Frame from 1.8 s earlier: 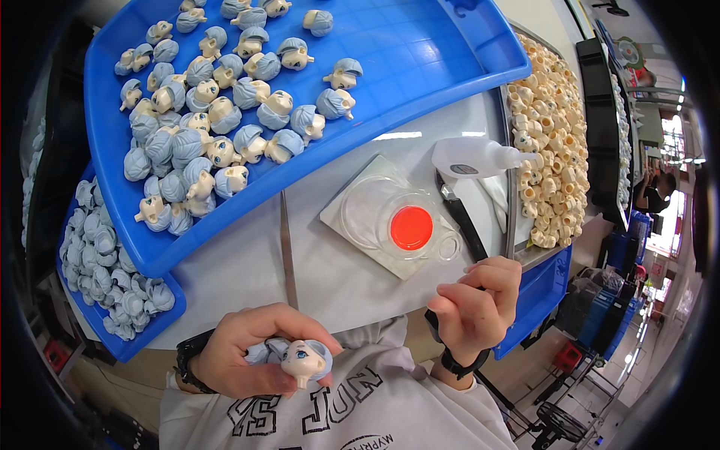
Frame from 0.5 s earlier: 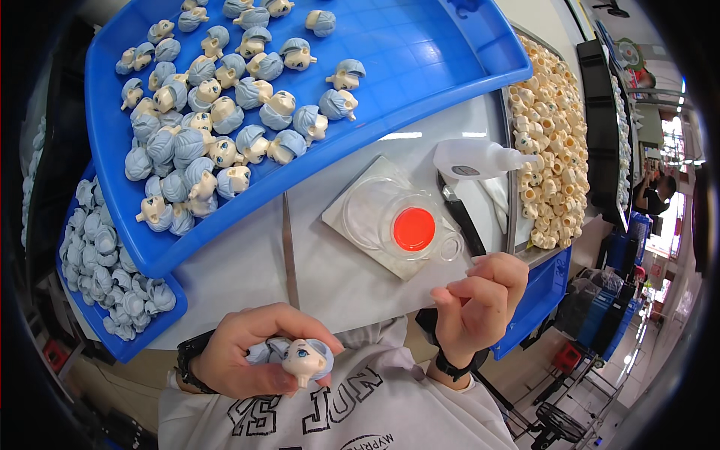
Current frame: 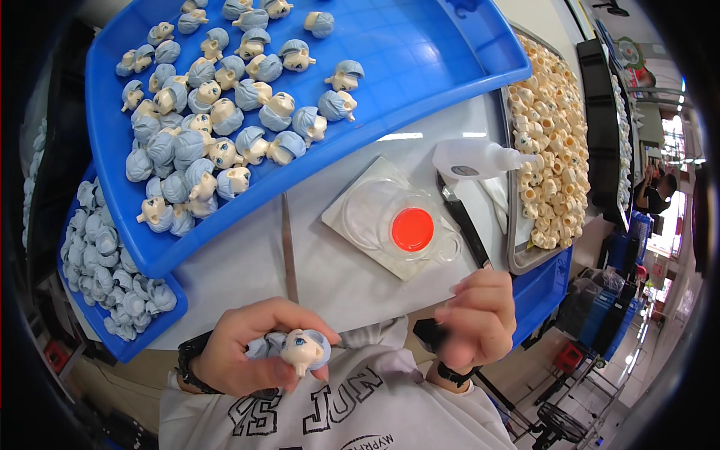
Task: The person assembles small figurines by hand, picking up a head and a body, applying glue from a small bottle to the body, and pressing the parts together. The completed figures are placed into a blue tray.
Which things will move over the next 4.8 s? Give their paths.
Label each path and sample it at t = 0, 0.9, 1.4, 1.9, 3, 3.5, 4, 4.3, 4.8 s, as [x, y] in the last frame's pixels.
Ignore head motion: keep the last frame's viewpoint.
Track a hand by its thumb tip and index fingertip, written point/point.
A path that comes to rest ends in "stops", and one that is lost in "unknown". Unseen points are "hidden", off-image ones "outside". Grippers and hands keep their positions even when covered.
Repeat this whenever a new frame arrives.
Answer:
doll head with blue hair: [304, 351] [170, 172] stops
cream doll head: hidden [550, 227] [458, 386] [339, 383] [349, 377] [484, 282] [442, 246] stops
light blue hair piece: hidden [259, 285] [275, 297] [290, 331] [294, 338] [302, 321] [299, 330] [294, 329] [295, 322]
bunch of light blue hair pieces: [264, 346] [247, 324] [249, 336] [256, 319] [265, 323] [279, 317] [265, 323] [260, 322] [260, 317]
left hand: [290, 379]/[326, 333] [248, 305]/[280, 266] [263, 291]/[304, 272] [289, 339]/[307, 315] [270, 337]/[321, 332] [281, 325]/[325, 311] [281, 345]/[311, 296] [272, 340]/[301, 303] [272, 335]/[306, 297]
right hand: [436, 326]/[446, 306] [534, 234]/[547, 225] [445, 381]/[468, 351] [326, 404]/[322, 362] [326, 390]/[326, 358] [466, 297]/[499, 261] [427, 266]/[448, 226] [425, 262]/[437, 219] [428, 262]/[445, 225]

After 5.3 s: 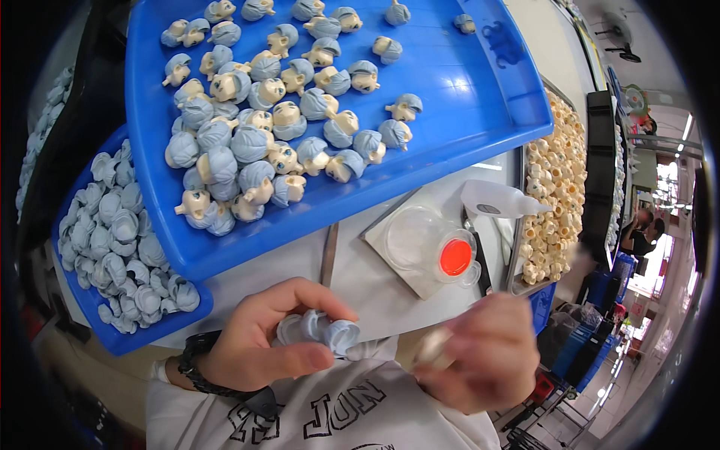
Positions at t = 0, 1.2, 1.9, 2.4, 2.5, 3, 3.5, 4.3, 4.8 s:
cream doll head: [434, 349] [349, 344] [363, 357] [356, 356] [356, 357] [355, 372] [275, 100] stops
cream doll head: hidden hidden hidden hidden hidden hidden hidden [532, 267] [522, 370]
light blue hair piece: [342, 336] [338, 351] [355, 363] [354, 369] [355, 370] [353, 381] [263, 95] stops
light blue hair piece: hidden hidden hidden hidden hidden hidden hidden [339, 352] [363, 376]
bunch of light blue hair pieces: [302, 328] hidden [304, 356] [304, 360] [305, 361] [305, 365] [282, 337] [295, 344] [312, 362]
left hand: [332, 356]/[336, 314] [335, 339]/[346, 342] [349, 365]/[354, 371] [326, 366]/[358, 373] [325, 369]/[355, 377] [332, 386]/[362, 366] [244, 288]/[332, 265] [315, 362]/[343, 330] [343, 382]/[359, 346]
right hand: [409, 352]/[455, 332] [311, 371]/[345, 310] [325, 388]/[356, 335] [323, 390]/[354, 336] [322, 387]/[353, 338] [320, 401]/[354, 339] [533, 278]/[552, 261] [522, 271]/[529, 264] [488, 355]/[516, 349]

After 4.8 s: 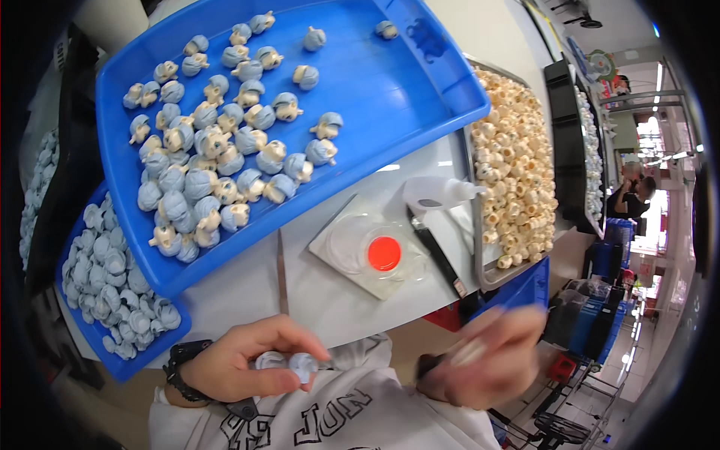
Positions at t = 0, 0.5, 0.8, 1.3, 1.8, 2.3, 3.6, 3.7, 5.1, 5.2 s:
cream doll head: [469, 353] [418, 337] [412, 265] [407, 259] [375, 336] [321, 350] [188, 179] [232, 177] stops
cream doll head: hidden hidden hidden hidden hidden hidden hidden hidden [381, 333] [397, 320]
light blue hair piece: [303, 366] [300, 362] [292, 351] [293, 343] [301, 337] [305, 349] [190, 186] [231, 174] stops
light blue hair piece: hidden hidden hidden hidden hidden hidden [217, 320] [229, 322] [275, 317] [262, 299]
bunch of light blue hair pieces: [271, 361] [264, 358] [255, 347] [250, 341] [250, 335] [251, 344] [225, 350] [235, 352] [248, 338] [248, 337]
left hand: [297, 376]/[315, 345] [301, 382]/[321, 350] [291, 375]/[307, 336] [275, 346]/[310, 320] [281, 353]/[296, 315] [296, 367]/[306, 326] [177, 269]/[243, 241] [195, 280]/[248, 245] [274, 336]/[302, 295] [249, 305]/[290, 278]
right hand: [444, 342]/[468, 333] [401, 342]/[418, 313] [412, 282]/[407, 247] [402, 276]/[396, 242] [365, 337]/[373, 318] [322, 364]/[312, 334] [473, 282]/[499, 249] [497, 265]/[515, 244] [374, 346]/[373, 340] [397, 344]/[395, 329]

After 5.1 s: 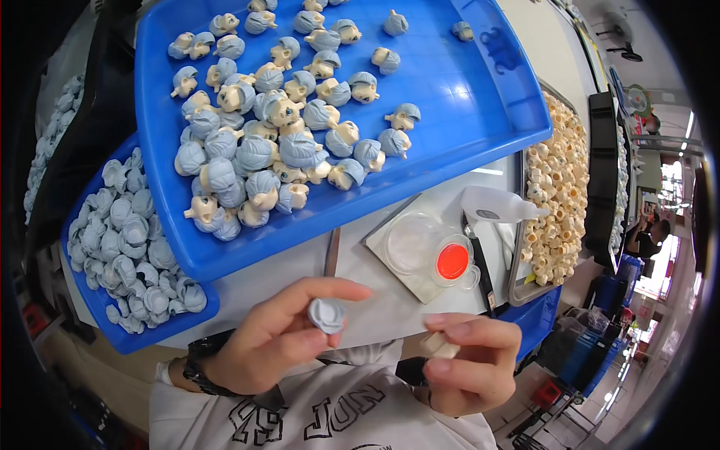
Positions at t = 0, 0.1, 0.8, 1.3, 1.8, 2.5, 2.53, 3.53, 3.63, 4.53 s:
cream doll head: [440, 345] [458, 334] [496, 311] [468, 273] [467, 272] [426, 346] [413, 350] [353, 338] [355, 339] [263, 316]
light blue hair piece: [326, 315] [314, 294] [327, 323] [332, 326] [333, 330] [350, 336] [352, 337] [344, 347] [345, 347] [274, 335]
bunch of light blue hair pieces: [291, 334] [292, 333] [298, 320] [296, 321] [294, 321] [292, 328] [292, 328] [289, 335] [291, 335] hidden
left hand: [328, 338]/[355, 293] [303, 301]/[345, 273] [303, 324]/[337, 290] [307, 316]/[348, 313] [312, 323]/[348, 321] [335, 349]/[343, 310] [337, 351]/[345, 312] [332, 330]/[341, 270] [331, 330]/[346, 279] [263, 351]/[314, 328]
right hand: [425, 356]/[437, 353] [452, 357]/[457, 343] [480, 325]/[520, 297] [463, 292]/[475, 259] [462, 289]/[474, 259] [410, 352]/[439, 337] [403, 355]/[431, 339] [320, 357]/[348, 307] [318, 356]/[349, 310] [401, 383]/[438, 327]

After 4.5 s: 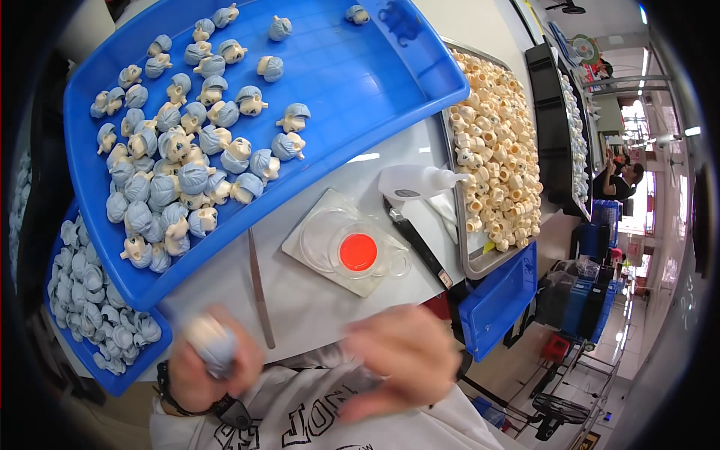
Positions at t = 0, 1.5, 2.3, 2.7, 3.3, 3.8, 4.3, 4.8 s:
cream doll head: [206, 334] [174, 241] stops
cream doll head: hidden [320, 378] [404, 285] [389, 261] [391, 263] [377, 332] [299, 361] [291, 360]
light blue hair piece: [219, 351] [174, 241] stops
bunch of light blue hair pieces: hidden [283, 376] [270, 358] [283, 355] [277, 347] [280, 348] [279, 353] [285, 370]
left hand: [200, 365]/[251, 340] [271, 384]/[300, 357] [269, 379]/[291, 333] [273, 371]/[287, 334] [266, 371]/[280, 328] [272, 373]/[271, 331] [273, 367]/[277, 312] [267, 362]/[272, 293]
right hand: [345, 384]/[361, 324] [313, 375]/[314, 382] [394, 299]/[415, 275] [388, 278]/[385, 245] [387, 283]/[391, 247] [356, 344]/[377, 323] [302, 378]/[290, 342] [272, 374]/[277, 334]

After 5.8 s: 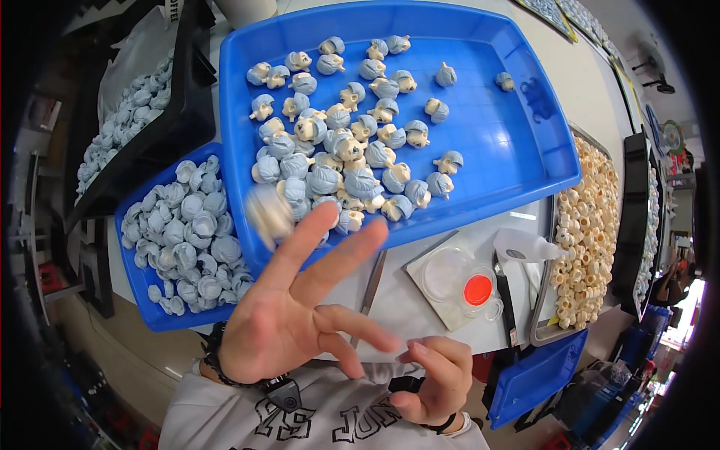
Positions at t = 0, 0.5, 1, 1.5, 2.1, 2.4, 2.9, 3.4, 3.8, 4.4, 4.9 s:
left hand: [262, 309]/[337, 219] [344, 401]/[370, 363] [362, 411]/[366, 381] [364, 429]/[355, 384] [378, 426]/[393, 413] [370, 413]/[368, 403] [372, 413]/[376, 400] [373, 413]/[372, 400] [364, 414]/[366, 405] [360, 407]/[356, 403] [361, 423]/[377, 410]
right hand: [381, 402]/[417, 348] [381, 419]/[406, 366] [379, 400]/[406, 395] [372, 419]/[394, 404] [370, 414]/[413, 412] [369, 400]/[412, 395] [374, 400]/[417, 389] [373, 400]/[414, 388] [367, 404]/[410, 393] [361, 425]/[414, 392] [361, 437]/[409, 388]

